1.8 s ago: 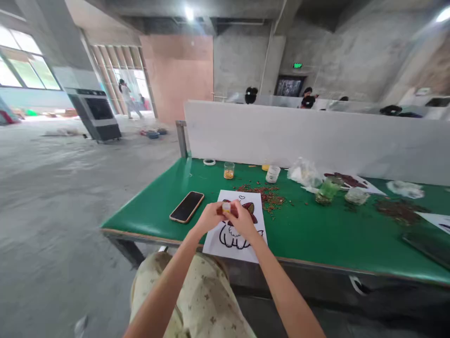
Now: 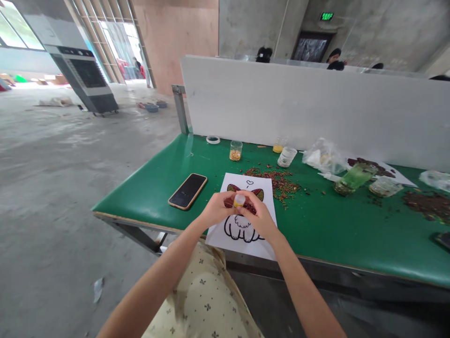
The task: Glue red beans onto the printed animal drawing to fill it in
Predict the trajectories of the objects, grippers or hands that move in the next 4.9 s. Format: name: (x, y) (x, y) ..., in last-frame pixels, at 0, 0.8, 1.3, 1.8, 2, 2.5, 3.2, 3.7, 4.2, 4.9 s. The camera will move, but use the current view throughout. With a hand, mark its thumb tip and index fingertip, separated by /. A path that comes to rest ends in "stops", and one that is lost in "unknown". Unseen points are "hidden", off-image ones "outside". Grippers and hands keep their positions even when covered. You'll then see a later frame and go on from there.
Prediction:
right hand: (239, 208)/(237, 193) (232, 217)/(235, 198) (232, 216)/(235, 199) (231, 214)/(234, 200) (232, 214)/(235, 199) (233, 213)/(235, 198) (234, 212)/(235, 197) (233, 212)/(234, 196) (238, 207)/(234, 193) (233, 214)/(236, 191)

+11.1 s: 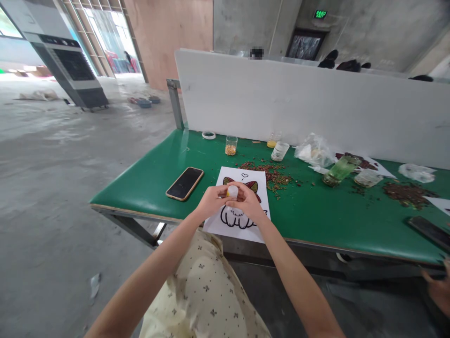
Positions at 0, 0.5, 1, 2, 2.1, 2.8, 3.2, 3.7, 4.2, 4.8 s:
small translucent glue bottle with yellow label: (232, 192) (236, 198) (240, 201) (310, 167) (310, 168) (307, 173) (305, 172) stops
left hand: (235, 199)/(238, 193) (237, 204)/(240, 199) (242, 208)/(244, 206) (217, 164)/(222, 163) (216, 165)/(220, 165) (216, 168)/(220, 170) (214, 167)/(219, 169) (214, 168)/(219, 169) (216, 168)/(220, 169) (218, 171)/(224, 172)
right hand: (227, 205)/(229, 186) (230, 210)/(233, 191) (237, 206)/(237, 191) (300, 164)/(305, 165) (300, 167)/(307, 167) (300, 176)/(306, 174) (300, 175)/(305, 173) (301, 175)/(311, 171) (277, 166)/(275, 167) (255, 162)/(254, 165)

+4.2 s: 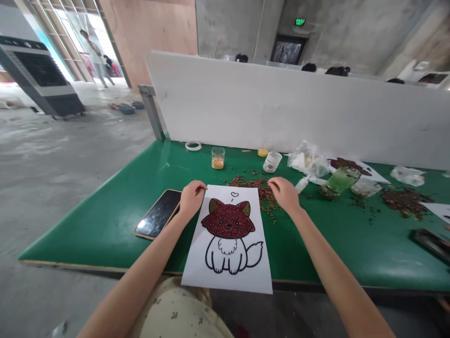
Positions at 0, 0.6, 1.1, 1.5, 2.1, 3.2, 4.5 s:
right hand: (272, 183)/(270, 184) (247, 177)/(246, 179) (240, 179)/(238, 182) (221, 235)/(219, 242) (221, 234)/(220, 239) (221, 236)/(221, 242) (242, 197)/(241, 192)

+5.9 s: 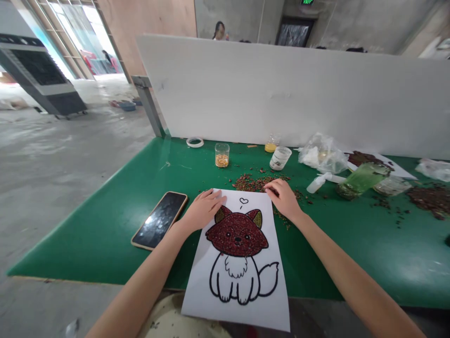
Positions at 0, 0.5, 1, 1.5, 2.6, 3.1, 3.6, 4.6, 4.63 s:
left hand: (220, 202)/(227, 198) (212, 196)/(215, 192) (216, 199)/(220, 192) (216, 198)/(218, 190) (217, 199)/(219, 193) (218, 200)/(220, 192) (218, 201)/(220, 193) (217, 199)/(218, 188) (217, 199)/(217, 188)
right hand: (268, 189)/(264, 189) (265, 196)/(263, 194) (279, 189)/(275, 186) (273, 184)/(272, 186) (235, 256)/(234, 264) (234, 255)/(234, 263) (232, 257)/(231, 263) (273, 183)/(271, 186) (273, 180)/(272, 183)

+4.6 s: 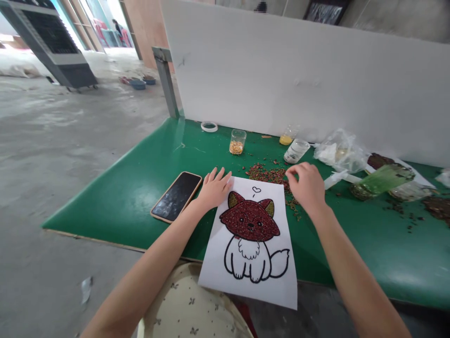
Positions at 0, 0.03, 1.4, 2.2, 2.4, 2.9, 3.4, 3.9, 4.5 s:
right hand: (288, 174)/(286, 177) (289, 170)/(287, 173) (273, 172)/(271, 175) (244, 239)/(242, 242) (245, 237)/(243, 242) (242, 238)/(243, 240) (241, 238)/(241, 240) stops

